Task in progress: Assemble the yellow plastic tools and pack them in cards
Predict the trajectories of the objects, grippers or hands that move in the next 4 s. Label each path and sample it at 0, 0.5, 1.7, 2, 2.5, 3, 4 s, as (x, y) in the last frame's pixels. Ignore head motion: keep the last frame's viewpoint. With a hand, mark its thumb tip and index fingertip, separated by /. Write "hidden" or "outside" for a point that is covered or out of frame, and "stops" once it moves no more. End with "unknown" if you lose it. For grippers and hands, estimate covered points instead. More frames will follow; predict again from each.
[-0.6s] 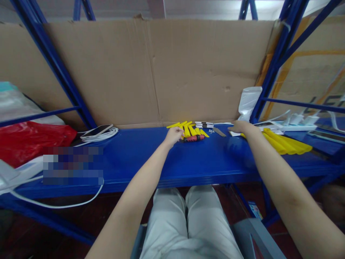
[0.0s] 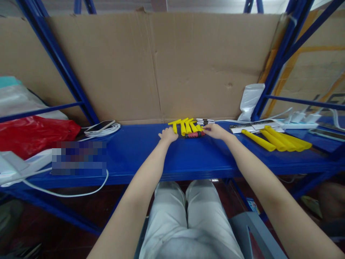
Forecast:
yellow plastic scraper handle: (175, 127) (174, 126) (186, 121) (190, 120) (200, 119) (200, 125) (190, 131)
right hand: (204, 131)/(201, 131) (202, 132)/(199, 132) (202, 131)/(198, 129) (201, 129)/(199, 119) (207, 113)/(206, 114) (213, 113)/(212, 111) (200, 124)/(198, 123)

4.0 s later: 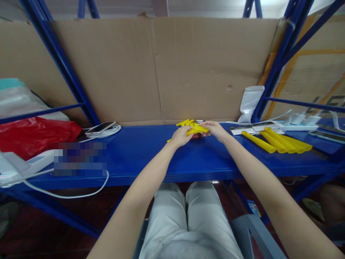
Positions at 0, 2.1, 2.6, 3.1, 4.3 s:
yellow plastic scraper handle: (190, 132) (183, 145) (183, 145) (183, 145) (189, 130)
metal scraper blade: hidden (219, 130) (220, 130) (219, 130) (196, 123)
left hand: (193, 134)/(194, 130) (188, 136)/(185, 136) unknown
right hand: (201, 125)/(199, 125) (219, 132)/(222, 132) (218, 130)/(225, 130) (217, 129)/(223, 131) (200, 125)/(203, 127)

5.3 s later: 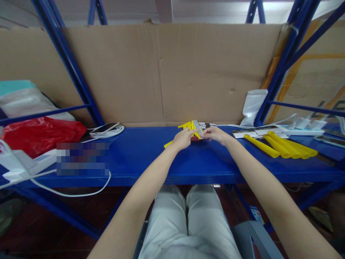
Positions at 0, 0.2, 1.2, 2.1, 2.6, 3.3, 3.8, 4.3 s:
metal scraper blade: (198, 129) (199, 130) (200, 133) (203, 135) (199, 136) stops
yellow plastic clamp plate: hidden hidden hidden hidden (206, 133) (210, 130) (215, 131) (203, 130)
right hand: (197, 135)/(203, 136) (198, 133)/(204, 136) (199, 136)/(202, 136) (204, 127)/(205, 131) (206, 136)/(207, 138) (214, 131)/(213, 132) (213, 126)/(214, 125) (202, 128)/(203, 129)

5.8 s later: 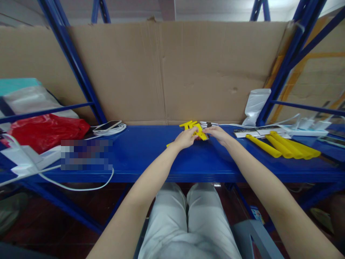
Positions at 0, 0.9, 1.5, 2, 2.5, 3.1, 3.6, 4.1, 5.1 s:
yellow plastic clamp plate: (202, 132) (201, 134) (201, 134) (201, 134) (202, 134) (203, 134) (204, 136) (205, 137) (205, 139)
left hand: (196, 136)/(199, 133) (197, 137)/(200, 134) (197, 137)/(200, 135) (197, 137)/(200, 135) (197, 137)/(201, 134) (198, 137)/(201, 135) (199, 139)/(200, 137) (199, 140)/(202, 138) (200, 141)/(202, 139)
right hand: (198, 130)/(202, 133) (202, 132)/(203, 133) (201, 131)/(203, 133) (201, 131)/(203, 133) (204, 131)/(204, 132) (218, 135)/(213, 133) (215, 134)/(213, 135) unknown

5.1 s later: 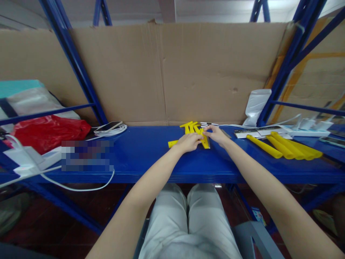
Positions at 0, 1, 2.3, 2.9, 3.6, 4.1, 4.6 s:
yellow plastic scraper handle: (190, 141) (188, 140) (188, 139) (188, 139) (188, 139) (181, 142) (184, 146)
yellow plastic clamp plate: (205, 140) (204, 133) (203, 133) (203, 133) (203, 132) (185, 120) (192, 129)
left hand: (200, 141)/(203, 140) (195, 138)/(201, 128) (196, 137)/(199, 128) (197, 137)/(199, 128) (195, 137)/(198, 127) (188, 130)/(191, 128) (194, 137)/(195, 134)

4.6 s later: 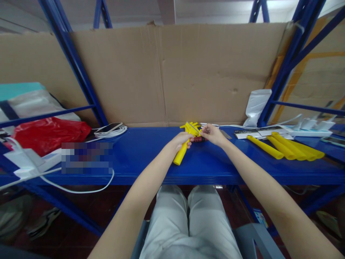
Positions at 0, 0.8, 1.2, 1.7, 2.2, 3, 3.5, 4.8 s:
yellow plastic clamp plate: (192, 129) (194, 130) (188, 129) (184, 129) stops
red and black screwdriver: (198, 139) (198, 139) (200, 138) (210, 127) (217, 122) (216, 122) (215, 120) (216, 123)
left hand: (194, 138)/(195, 135) (196, 139)/(196, 136) (193, 136)/(193, 133) (188, 135)/(188, 132) stops
right hand: (197, 133)/(202, 131) (198, 134)/(201, 130) (202, 141)/(204, 139) (212, 118)/(217, 124) (226, 111)/(226, 117) (223, 114)/(226, 115) (224, 109)/(224, 115) (225, 109)/(225, 117)

